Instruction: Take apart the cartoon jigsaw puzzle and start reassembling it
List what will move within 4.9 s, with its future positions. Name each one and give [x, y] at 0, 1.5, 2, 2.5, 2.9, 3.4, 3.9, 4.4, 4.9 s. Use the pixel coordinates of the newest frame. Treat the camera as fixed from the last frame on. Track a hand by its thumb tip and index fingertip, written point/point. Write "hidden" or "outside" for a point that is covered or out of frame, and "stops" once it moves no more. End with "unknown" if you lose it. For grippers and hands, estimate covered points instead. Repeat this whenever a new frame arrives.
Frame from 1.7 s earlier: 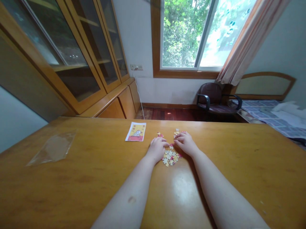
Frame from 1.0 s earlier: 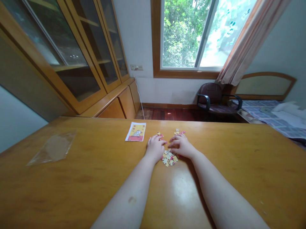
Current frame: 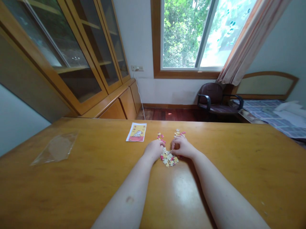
pale yellow puzzle piece: hidden [168, 149] [168, 150] [167, 149] [172, 142] hidden hidden hidden hidden
left hand: [161, 146]/[165, 147] [166, 150]/[167, 149] [165, 147]/[167, 147] [163, 145]/[165, 145] [161, 146]/[165, 146] [162, 148]/[166, 150] [162, 147]/[167, 148] [161, 143]/[165, 144] [160, 143]/[164, 143]
right hand: [171, 152]/[174, 151] [173, 142]/[172, 143] [173, 142]/[172, 143] [169, 151]/[166, 149] [173, 143]/[173, 143] [176, 144]/[172, 145] [175, 143]/[170, 144] [173, 142]/[169, 143] [165, 153]/[165, 153]

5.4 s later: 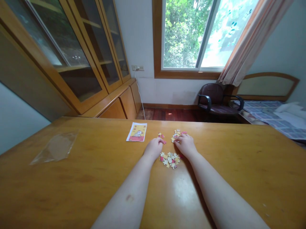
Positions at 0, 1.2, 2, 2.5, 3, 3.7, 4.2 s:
left hand: [160, 143]/[164, 144] [160, 144]/[164, 144] [163, 147]/[168, 149] [160, 145]/[165, 146] [163, 146]/[168, 147] [167, 152]/[173, 148] [164, 149]/[170, 147]
right hand: [176, 141]/[175, 142] [172, 150]/[173, 149] [175, 149]/[176, 149] [183, 159]/[180, 155] [181, 153]/[181, 150] [179, 157]/[179, 150] [173, 145]/[172, 146]

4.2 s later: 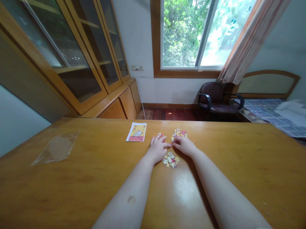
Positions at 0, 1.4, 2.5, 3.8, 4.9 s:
left hand: [165, 149]/[171, 147] [163, 144]/[168, 143] [163, 145]/[164, 146] [165, 142]/[168, 142] [171, 148]/[172, 148]
right hand: [173, 145]/[173, 146] [178, 143]/[180, 144] [181, 137]/[180, 137] [175, 147]/[176, 147] [172, 146]/[175, 147]

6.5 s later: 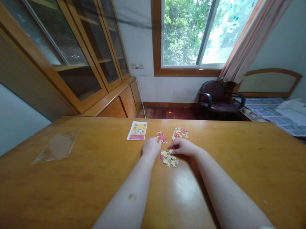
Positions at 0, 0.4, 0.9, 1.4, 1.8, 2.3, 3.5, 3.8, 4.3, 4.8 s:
yellow puzzle piece: hidden hidden hidden hidden hidden hidden [168, 151] [170, 146] stops
left hand: [160, 141]/[158, 144] [161, 139]/[160, 144] [161, 139]/[162, 142] [170, 149]/[174, 146] [165, 145]/[168, 141] [162, 141]/[165, 139] [166, 145]/[168, 147] [165, 144]/[167, 146] [165, 148]/[171, 143] [166, 149]/[173, 143]
right hand: [171, 154]/[168, 150] [171, 151]/[172, 149] [170, 146]/[168, 145] [179, 138]/[175, 138] [176, 139]/[173, 138] [177, 138]/[174, 137] [171, 151]/[168, 150] [173, 145]/[171, 145] [173, 143]/[171, 143] [175, 143]/[173, 144]

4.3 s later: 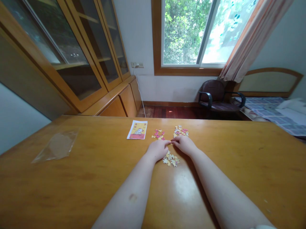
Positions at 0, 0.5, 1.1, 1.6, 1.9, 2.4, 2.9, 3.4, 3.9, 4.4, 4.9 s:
yellow puzzle piece: hidden hidden [168, 151] [171, 141] [171, 140] [165, 139] [166, 139] hidden hidden hidden hidden
yellow puzzle piece: hidden hidden hidden hidden hidden [165, 153] [166, 151] [169, 145] [169, 143] [165, 138] hidden
left hand: [166, 147]/[171, 142] [166, 148]/[173, 143] [162, 143]/[165, 139] [162, 142]/[166, 139] [165, 146]/[171, 140] [162, 143]/[165, 139] [162, 142]/[165, 139] [164, 143]/[168, 145] [164, 145]/[169, 142] [160, 141]/[162, 144] [161, 141]/[163, 142]
right hand: [173, 142]/[171, 142] [176, 142]/[174, 143] [170, 153]/[168, 151] [176, 141]/[173, 142] [175, 143]/[172, 143] [171, 154]/[167, 152] [172, 150]/[171, 150] [172, 144]/[172, 147] [170, 149]/[169, 152] [173, 153]/[172, 150] [172, 147]/[174, 147]

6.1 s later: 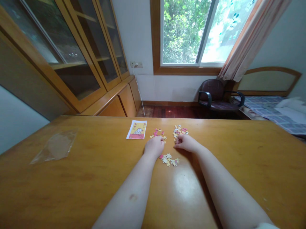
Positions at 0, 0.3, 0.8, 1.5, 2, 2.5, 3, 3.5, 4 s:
yellow puzzle piece: [177, 161] [176, 158] [171, 145] [167, 144] [166, 143] hidden hidden hidden hidden
yellow puzzle piece: hidden hidden hidden hidden hidden [169, 156] [169, 156] [169, 157] [172, 143]
left hand: [161, 142]/[163, 143] [161, 141]/[163, 143] [166, 146]/[171, 145] [163, 142]/[166, 142] [163, 142]/[167, 142] [161, 142]/[164, 144] [161, 141]/[164, 142] [165, 145]/[168, 145] [166, 146]/[170, 144]
right hand: [175, 147]/[178, 145] [177, 157]/[178, 151] [171, 148]/[175, 148] [172, 145]/[171, 145] [179, 140]/[175, 140] [175, 142]/[174, 142] [171, 147]/[172, 147] [169, 159]/[174, 153] [172, 151]/[176, 150]

